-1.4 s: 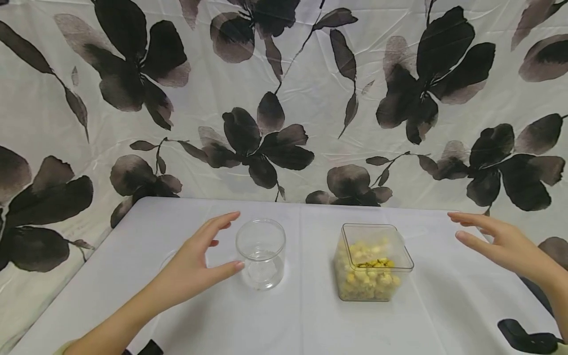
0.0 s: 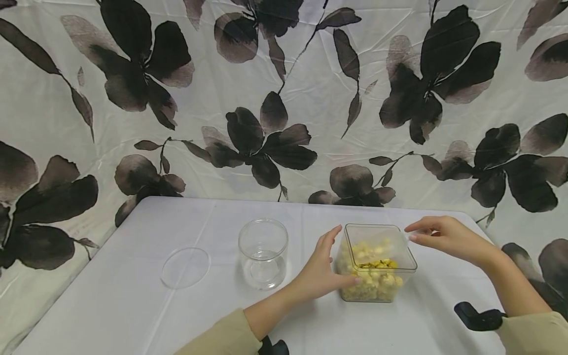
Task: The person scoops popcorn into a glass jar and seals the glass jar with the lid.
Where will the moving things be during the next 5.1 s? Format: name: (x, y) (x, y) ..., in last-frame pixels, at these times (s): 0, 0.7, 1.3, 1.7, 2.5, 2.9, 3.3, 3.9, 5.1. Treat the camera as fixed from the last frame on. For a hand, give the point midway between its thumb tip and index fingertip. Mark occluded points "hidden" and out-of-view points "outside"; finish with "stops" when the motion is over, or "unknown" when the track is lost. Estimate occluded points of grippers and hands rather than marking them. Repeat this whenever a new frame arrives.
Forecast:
right hand: (398, 234) (402, 232) (391, 242) (387, 229) (384, 234) stops

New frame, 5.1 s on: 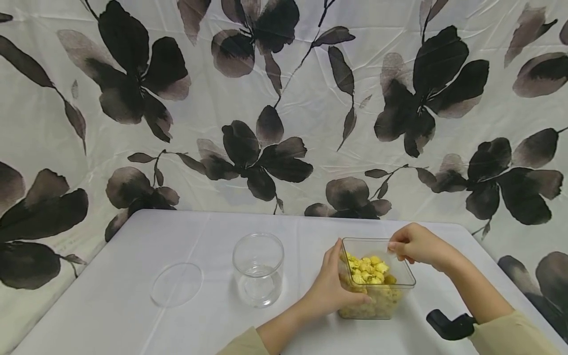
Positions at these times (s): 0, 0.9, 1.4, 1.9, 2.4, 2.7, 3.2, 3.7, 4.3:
right hand: (378, 249) (381, 245) (383, 246) (387, 246) stops

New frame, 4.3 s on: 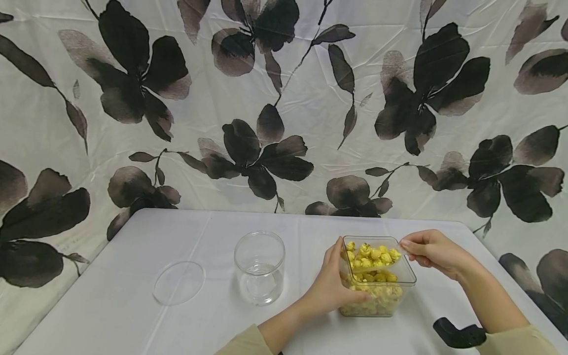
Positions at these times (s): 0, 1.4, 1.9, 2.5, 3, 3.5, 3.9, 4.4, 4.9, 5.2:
translucent plastic scoop: (376, 257) (381, 256) (382, 253) (384, 249) (382, 245) (376, 240) (367, 236) (352, 233) (331, 234) (315, 236)
right hand: (389, 246) (397, 246) (401, 245) (402, 241) (402, 238) (396, 234) (385, 228) (371, 223) (349, 221) (333, 221)

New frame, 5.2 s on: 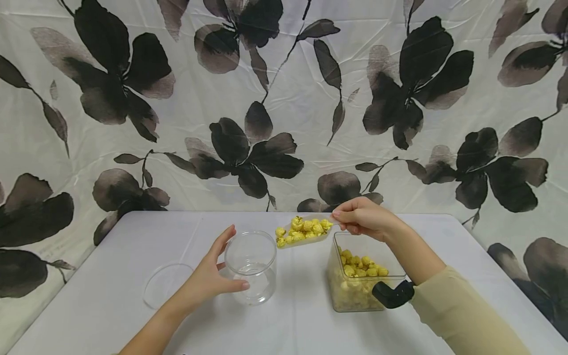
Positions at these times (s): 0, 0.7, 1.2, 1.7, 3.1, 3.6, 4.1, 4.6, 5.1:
translucent plastic scoop: (305, 234) (282, 239) (273, 240) (262, 245) (267, 236) (278, 234) (294, 229) (310, 224) (327, 219)
right hand: (323, 218) (299, 220) (287, 221) (276, 220) (288, 219) (298, 217) (314, 216) (330, 214) (346, 212)

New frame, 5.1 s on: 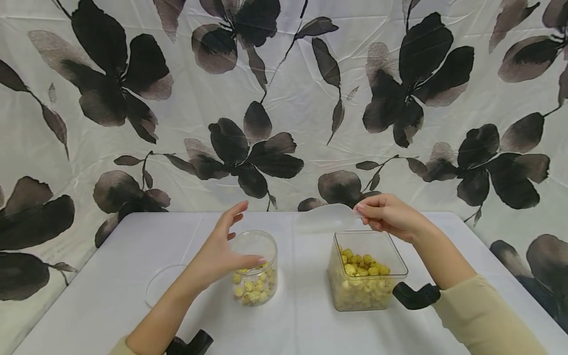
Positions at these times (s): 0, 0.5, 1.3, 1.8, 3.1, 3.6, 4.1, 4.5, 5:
translucent plastic scoop: (328, 219) (344, 217) (366, 224) (370, 232) (371, 258) stops
left hand: (250, 227) (276, 227) (323, 249) (335, 252) (340, 252) stops
right hand: (346, 211) (362, 210) (383, 213) (381, 216) (366, 243) (369, 240) (374, 238) stops

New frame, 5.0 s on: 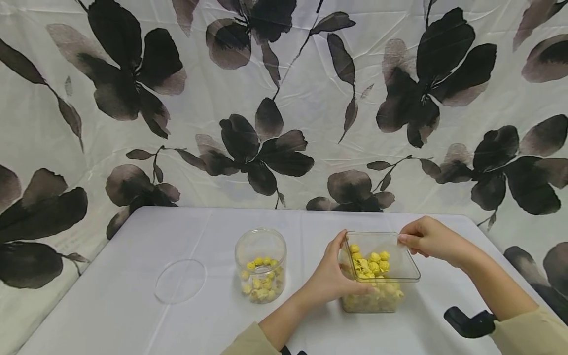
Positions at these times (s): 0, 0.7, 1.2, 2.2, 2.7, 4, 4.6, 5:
translucent plastic scoop: (384, 257) (382, 257) (377, 261) (376, 265) (376, 266) (372, 246) (378, 260) (379, 266)
right hand: (388, 242) (386, 241) (379, 246) (382, 254) (386, 258) (383, 236) (394, 250) (397, 254)

